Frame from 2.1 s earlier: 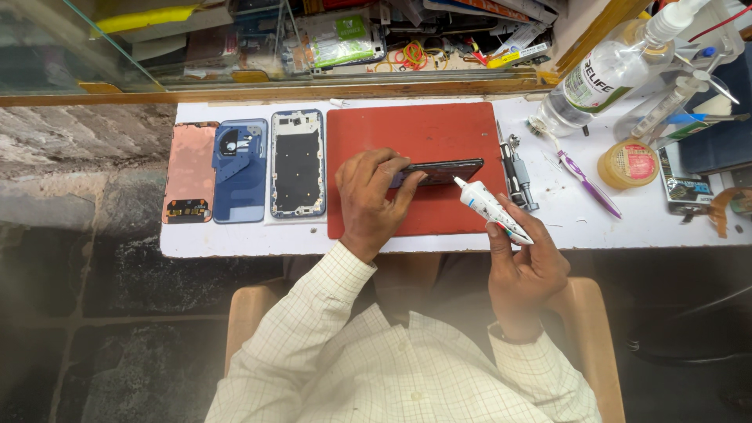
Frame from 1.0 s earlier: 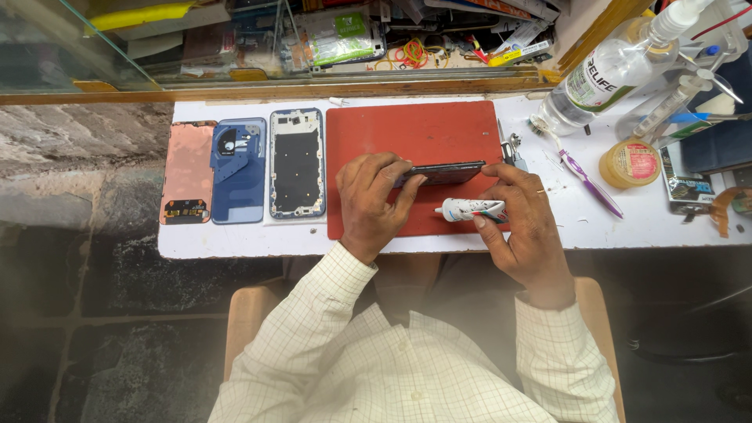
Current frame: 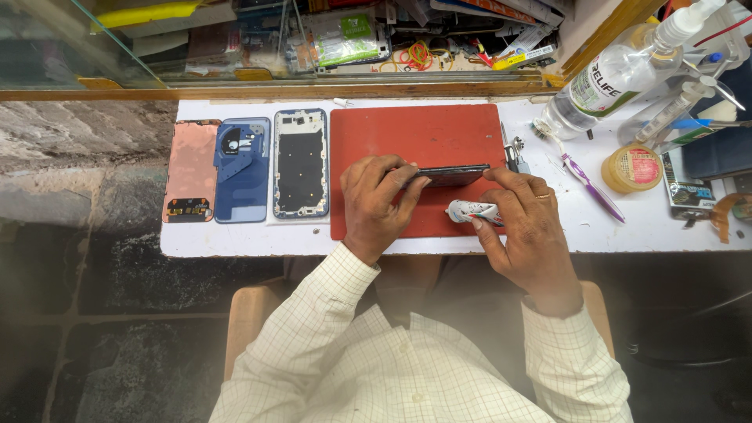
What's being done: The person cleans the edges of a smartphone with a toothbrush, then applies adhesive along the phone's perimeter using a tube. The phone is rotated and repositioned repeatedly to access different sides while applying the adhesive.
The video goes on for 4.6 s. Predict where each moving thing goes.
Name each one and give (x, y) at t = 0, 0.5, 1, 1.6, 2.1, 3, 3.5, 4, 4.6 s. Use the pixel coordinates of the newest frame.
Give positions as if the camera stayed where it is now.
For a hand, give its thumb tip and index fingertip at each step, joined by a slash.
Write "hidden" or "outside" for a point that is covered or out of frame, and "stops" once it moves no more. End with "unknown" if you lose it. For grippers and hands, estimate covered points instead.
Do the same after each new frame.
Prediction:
white adhesive tube: (475, 213) (474, 212) (477, 219) (494, 219) (494, 218) (490, 222) (489, 220) (489, 219) (505, 205)
right hand: (475, 220)/(483, 197) (473, 221)/(479, 197) (484, 221)/(489, 203) (494, 217)/(488, 170) (493, 217)/(485, 170) (487, 220)/(478, 169) (487, 220)/(478, 169) (487, 220)/(478, 169) (509, 219)/(530, 204)

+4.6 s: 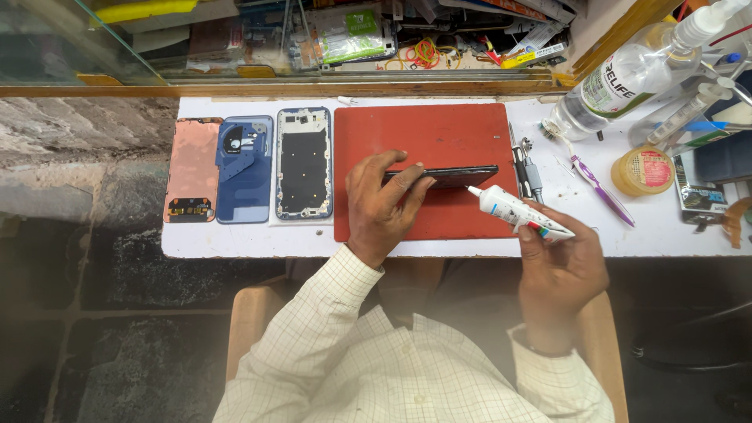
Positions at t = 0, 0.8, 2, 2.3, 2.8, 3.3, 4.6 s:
white adhesive tube: (519, 213) (490, 208) (497, 206) (500, 205) (504, 204) (509, 205) (511, 205)
right hand: (523, 227)/(546, 211) (493, 223)/(511, 208) (501, 221)/(520, 206) (503, 220)/(524, 206) (509, 219)/(530, 205) (514, 218)/(535, 205) (514, 219)/(536, 205)

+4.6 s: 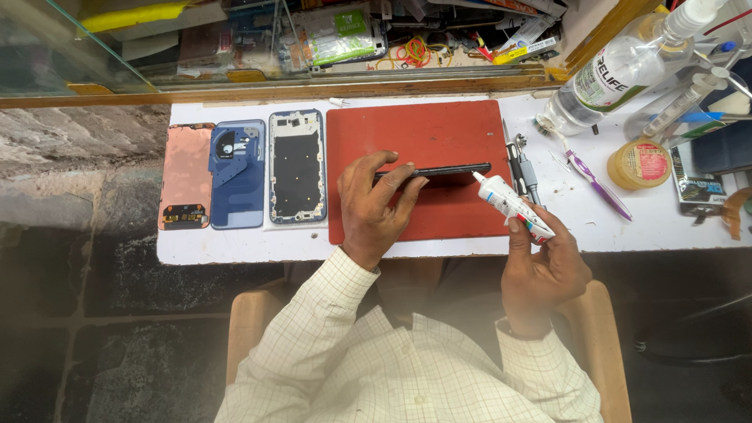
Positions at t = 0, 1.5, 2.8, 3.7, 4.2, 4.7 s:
white adhesive tube: (512, 206) (552, 202) (530, 210) (508, 206) (513, 206) (516, 205)
left hand: (424, 181)/(412, 167) (428, 177)/(417, 160) (418, 183)/(398, 156) stops
right hand: (516, 220)/(537, 205) (563, 208)/(582, 195) (536, 223)/(567, 213) (511, 220)/(537, 210) (514, 218)/(542, 208) (517, 217)/(545, 207)

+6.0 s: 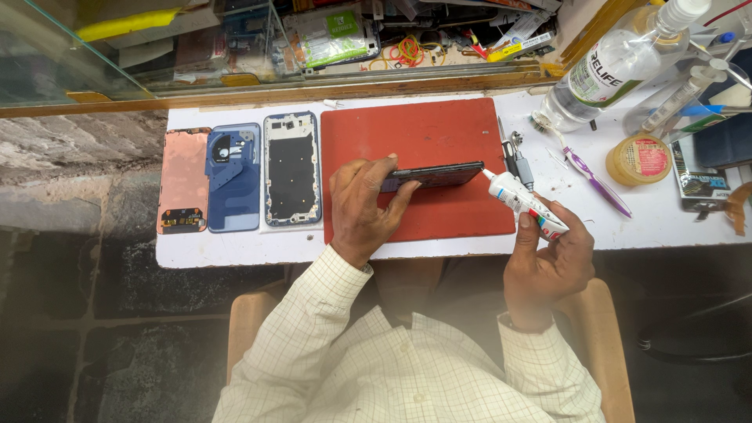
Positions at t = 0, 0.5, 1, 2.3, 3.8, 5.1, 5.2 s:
black smartphone: (431, 176) (431, 176) (456, 149) stops
white adhesive tube: (524, 201) (544, 202) (609, 210) (516, 196) (521, 197) (530, 193) (531, 193)
left hand: (414, 184)/(393, 158) (419, 189)/(417, 152) (444, 162)/(444, 140) (463, 165)/(462, 141) stops
right hand: (527, 213)/(556, 205) (547, 214)/(577, 205) (609, 222)/(642, 219) (520, 214)/(559, 204) (522, 211)/(562, 202) (530, 207)/(569, 201) (532, 206)/(571, 198)

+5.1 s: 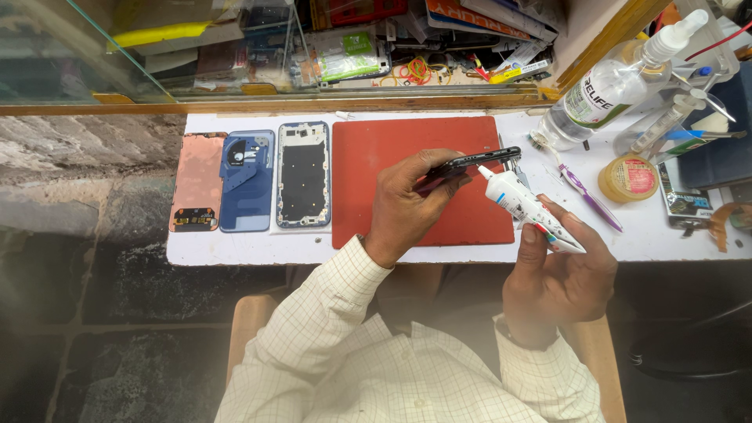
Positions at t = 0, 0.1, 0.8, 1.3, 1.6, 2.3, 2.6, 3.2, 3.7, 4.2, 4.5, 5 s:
black smartphone: (462, 167) (462, 167) (449, 159) (452, 159) (454, 160) (457, 159) (457, 158) (456, 158) (466, 158) (426, 189) (428, 190) (405, 193)
white adhesive tube: (530, 211) (531, 211) (553, 212) (541, 213) (511, 212) (494, 202) (502, 201) (502, 201) (565, 210) (553, 232) (548, 226) (484, 170)
left hand: (464, 179)/(460, 158) (464, 178)/(460, 157) (449, 161)/(448, 139) (451, 163)/(450, 142) (456, 163)/(455, 142) (456, 169)/(458, 143) (457, 170)/(457, 144) (457, 170)/(456, 145) (461, 169)/(459, 147) (447, 188)/(453, 182) (452, 197)/(444, 184) (421, 198)/(421, 180)
right hand: (530, 225)/(569, 220) (532, 224)/(571, 217) (553, 227)/(594, 221) (544, 229)/(581, 223) (512, 232)/(554, 221) (497, 220)/(534, 210) (505, 217)/(541, 208) (504, 217)/(542, 208) (564, 220)/(602, 219) (558, 240)/(584, 236) (553, 235)/(574, 227) (489, 177)/(509, 163)

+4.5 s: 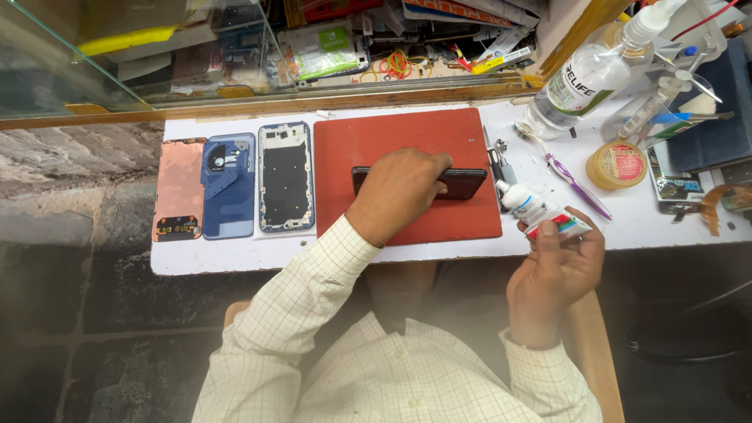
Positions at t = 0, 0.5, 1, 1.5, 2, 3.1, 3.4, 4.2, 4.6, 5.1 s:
black smartphone: (419, 182) (396, 186) (405, 182) (408, 183) (412, 191) (418, 198) stops
white adhesive tube: (541, 213) (476, 159) stops
grey precision screwdriver: (509, 174) (521, 174) (531, 174) stops
left hand: (444, 188)/(435, 176) (412, 190)/(412, 173) (399, 187)/(393, 152) (377, 187)/(385, 171) (402, 200)/(395, 171) (422, 202)/(416, 188) stops
right hand: (547, 221)/(568, 212) (481, 166)/(500, 151) (454, 188)/(471, 154) (455, 190)/(474, 150) (452, 197)/(454, 173) (446, 203)/(449, 187) stops

